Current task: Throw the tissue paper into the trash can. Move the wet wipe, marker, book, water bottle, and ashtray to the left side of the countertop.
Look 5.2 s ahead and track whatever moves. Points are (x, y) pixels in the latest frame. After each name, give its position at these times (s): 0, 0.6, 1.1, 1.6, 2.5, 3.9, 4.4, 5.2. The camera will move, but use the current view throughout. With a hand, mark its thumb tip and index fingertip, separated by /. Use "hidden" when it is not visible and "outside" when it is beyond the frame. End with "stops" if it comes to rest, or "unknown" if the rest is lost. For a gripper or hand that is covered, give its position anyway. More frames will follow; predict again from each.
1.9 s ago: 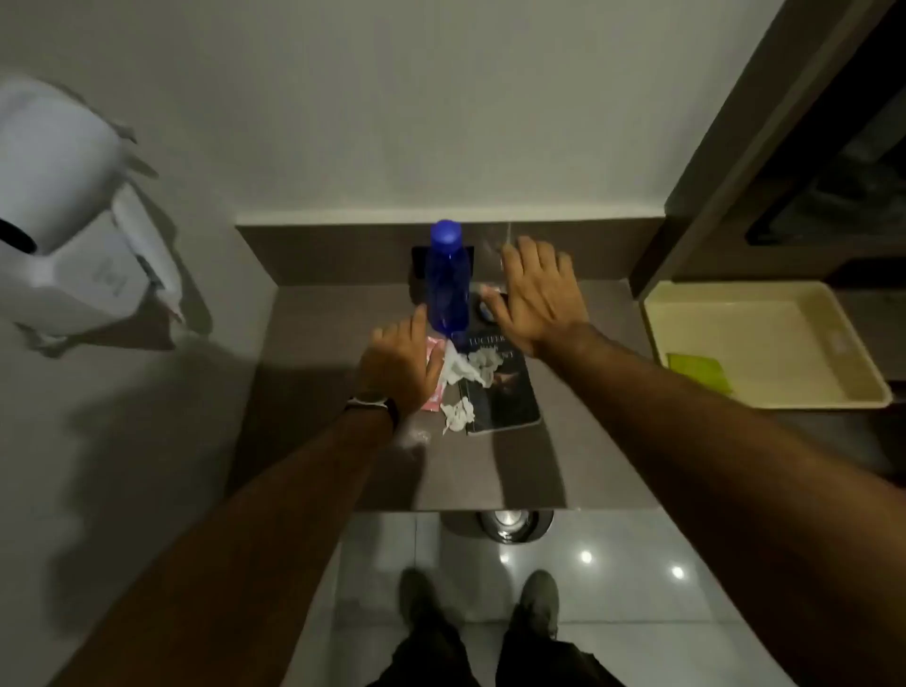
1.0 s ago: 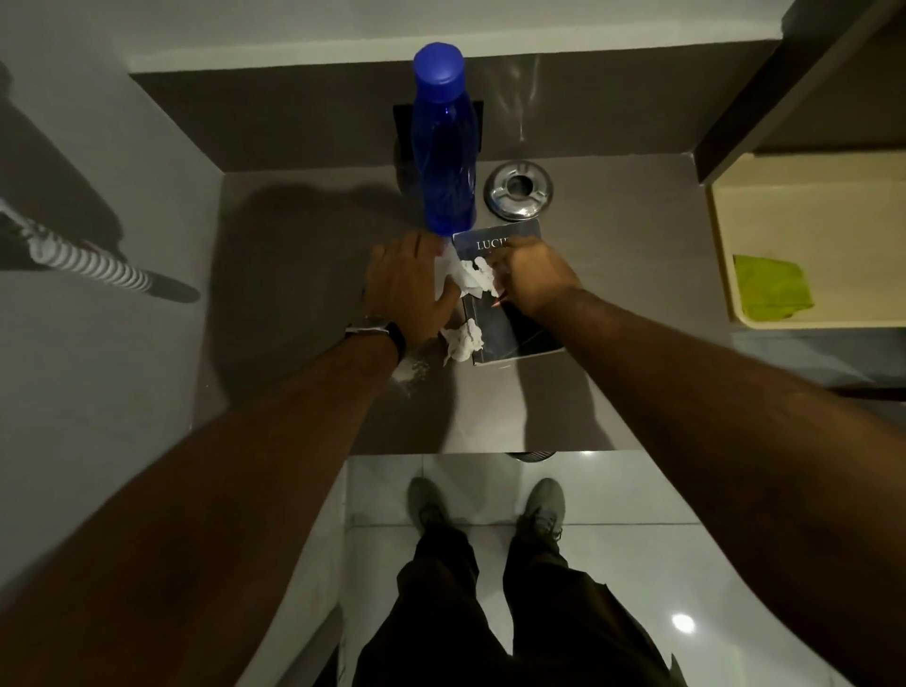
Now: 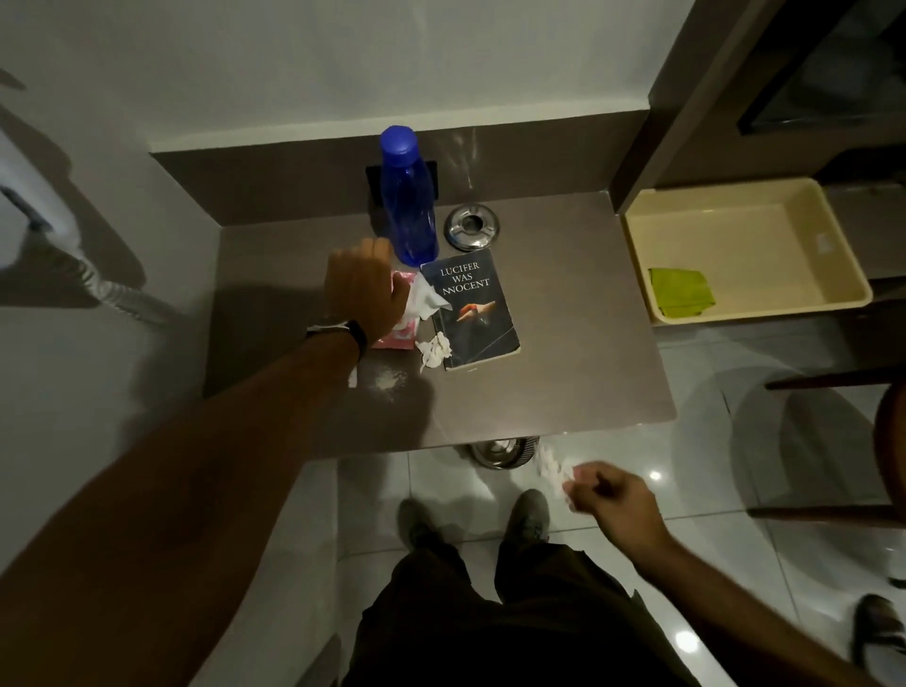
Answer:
crumpled white tissue: (553, 469) (520, 449) hidden hidden hidden hidden hidden hidden
loosely folded white tissue: (423, 299) (423, 299) (423, 299) (423, 299) (427, 340) hidden hidden hidden
small crumpled white tissue: (433, 350) (433, 350) (433, 350) (433, 350) (428, 378) hidden hidden hidden
left hand: (394, 273)/(385, 269) (387, 262)/(372, 248) (369, 248)/(354, 231) (366, 225)/(350, 216) (320, 374)/(296, 344) (327, 375)/(300, 349) (327, 377)/(298, 346) (329, 377)/(296, 341)
right hand: (568, 490)/(571, 481) (514, 452)/(524, 465) (513, 493)/(508, 488) (444, 310)/(446, 300) (418, 379)/(431, 346) (516, 444)/(518, 436) unknown

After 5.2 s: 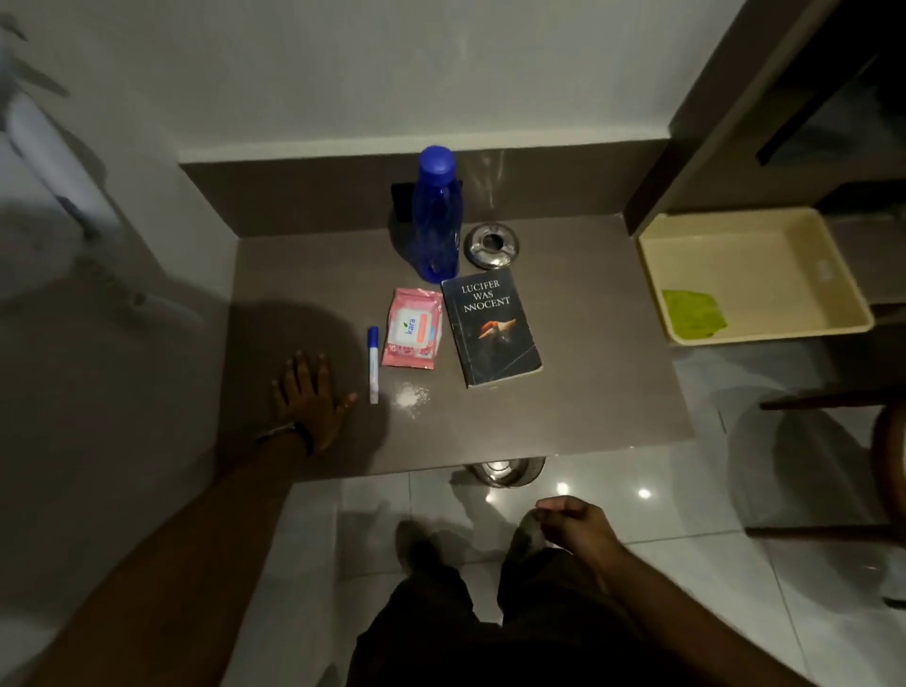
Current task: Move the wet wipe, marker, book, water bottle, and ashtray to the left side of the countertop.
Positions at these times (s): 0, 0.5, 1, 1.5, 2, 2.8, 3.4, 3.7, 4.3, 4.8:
pink wet wipe pack: (413, 327) (413, 327) (415, 317) (415, 311) (299, 260) (262, 259) (263, 270) stops
white marker with blue cap: (374, 364) (374, 364) (374, 364) (374, 364) (374, 364) (374, 364) (382, 352) (352, 343) (236, 347) (238, 367)
left hand: (353, 394)/(319, 357) (372, 355)/(350, 344) (443, 335)/(386, 315) (438, 329)/(390, 315) (325, 277)/(283, 273) (291, 263)/(232, 251) (391, 352)/(366, 351) (359, 343)/(346, 349) (240, 364)/(233, 364) (397, 334)/(374, 335)
right hand: (540, 523)/(539, 514) (560, 453)/(553, 449) (486, 397)/(480, 391) (479, 402)/(472, 396) (465, 410)/(463, 406) (483, 391)/(477, 383) (518, 400)/(512, 397) (536, 418)/(527, 415) (514, 420)/(504, 416) (517, 410)/(510, 407)

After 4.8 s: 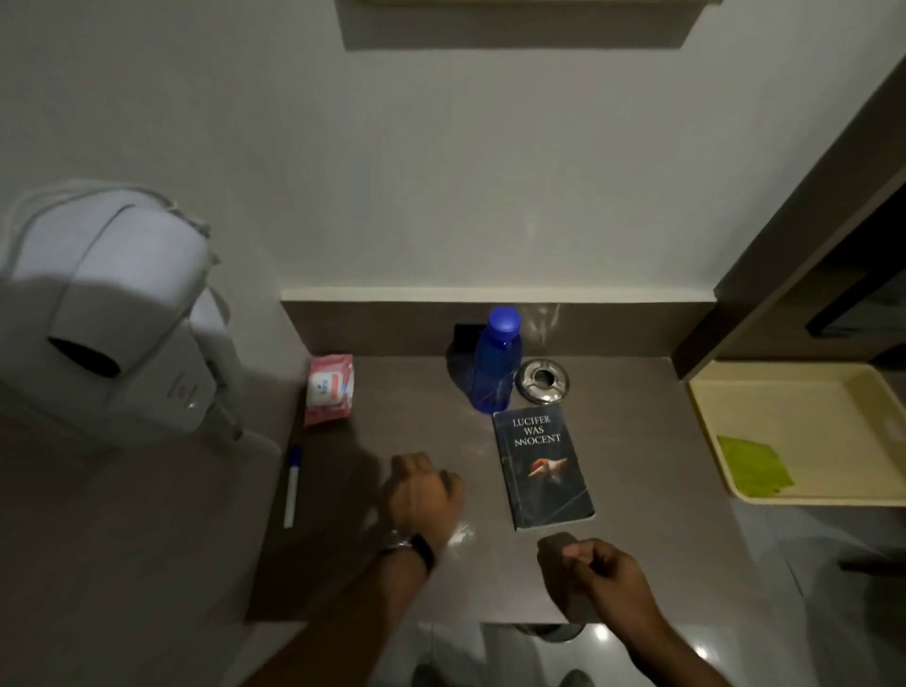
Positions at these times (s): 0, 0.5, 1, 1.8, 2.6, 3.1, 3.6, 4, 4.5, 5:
black paperback book: (544, 466) (541, 464) (555, 467) (377, 484) (345, 484) stops
blue water bottle: (495, 361) (495, 361) (495, 361) (495, 361) (495, 361) (495, 361) (498, 357) (435, 345) (361, 347) (357, 346)
left hand: (452, 472)/(428, 468) (536, 483)/(515, 492) (533, 486)/(531, 496) (340, 505)/(339, 514) unknown
right hand: (572, 569)/(565, 564) (584, 496)/(586, 493) (596, 508)/(593, 505) (422, 516)/(412, 508) (377, 520)/(378, 511) (475, 425)/(481, 420) (496, 374)/(511, 347) (438, 359)/(443, 335) (374, 368)/(373, 322) (406, 399)/(423, 354)

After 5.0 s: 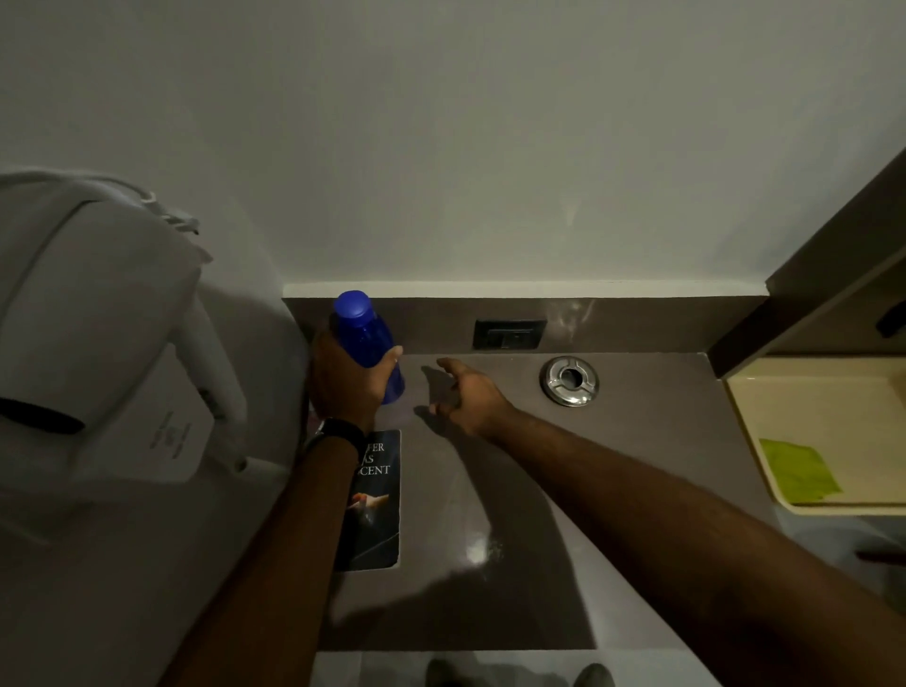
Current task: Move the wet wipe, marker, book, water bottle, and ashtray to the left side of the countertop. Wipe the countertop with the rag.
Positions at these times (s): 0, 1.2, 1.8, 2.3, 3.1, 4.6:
round steel ashtray: (569, 381) (528, 374) (429, 385) stops
yellow-green rag: (800, 470) (800, 470) (800, 470) (800, 470) (776, 467) (656, 382)
left hand: (398, 351)/(344, 327) (520, 387)/(521, 382) (430, 402)/(427, 391) (447, 432)/(431, 416) (790, 533)/(772, 495) (359, 599)/(321, 609)
right hand: (426, 408)/(442, 356) (553, 379)/(552, 373) (449, 396)/(451, 383) (519, 460)/(510, 444) (804, 462)/(814, 457) (679, 378)/(682, 391)

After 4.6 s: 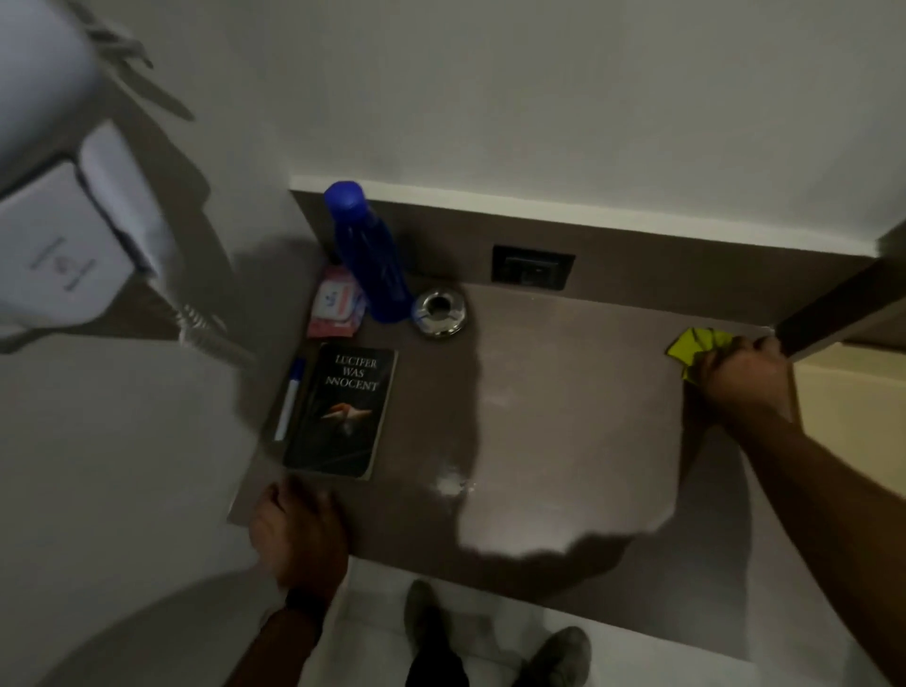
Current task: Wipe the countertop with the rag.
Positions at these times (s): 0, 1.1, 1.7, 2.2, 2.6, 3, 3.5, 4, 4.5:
yellow-green rag: (701, 350) (449, 407) (443, 447) (437, 442) (401, 518) (463, 419) (425, 474) (416, 562) (478, 507)
left hand: (323, 500)/(288, 500) (293, 482)/(280, 488) (302, 485)/(281, 483) (300, 482)/(283, 478) stops
right hand: (727, 346)/(728, 364) (468, 412)/(466, 379) (444, 445)/(453, 437) (438, 476)/(444, 419) (403, 552)/(397, 496) (469, 445)/(479, 395) (422, 513)/(428, 461) (415, 594)/(402, 540) (471, 539)/(476, 488)

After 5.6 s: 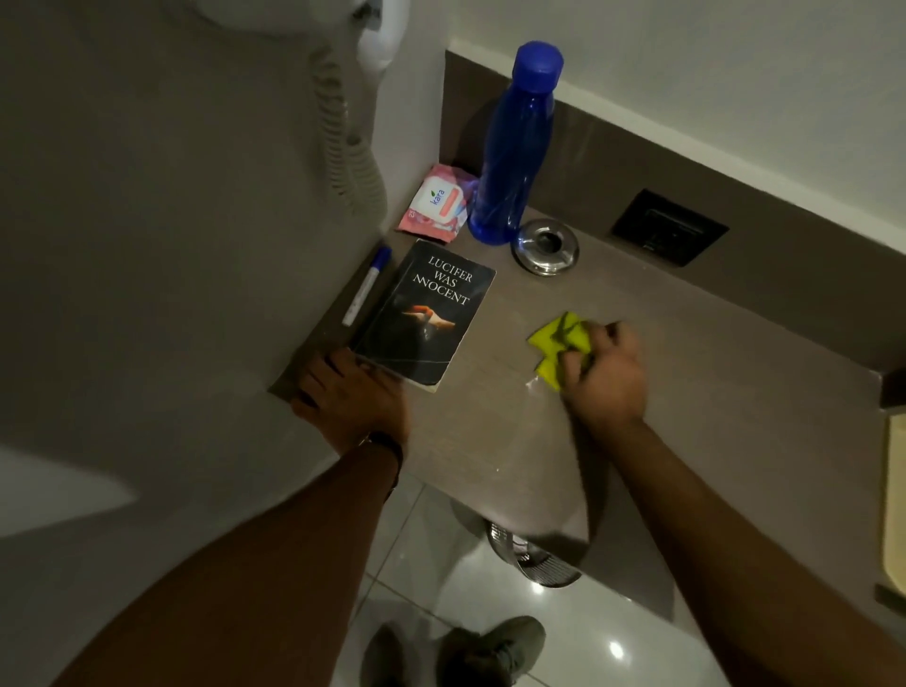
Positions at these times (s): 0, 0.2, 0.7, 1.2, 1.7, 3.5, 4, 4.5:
yellow-green rag: (562, 348) (457, 450) (561, 371) (509, 401) (475, 500) (549, 426) (685, 385) (473, 426)
right hand: (571, 355)/(585, 336) (462, 468)/(474, 423) (574, 378)/(584, 345) (510, 416)/(529, 382) (484, 518)/(473, 481) (550, 452)/(566, 426) (694, 397)/(701, 366) (488, 433)/(488, 407)

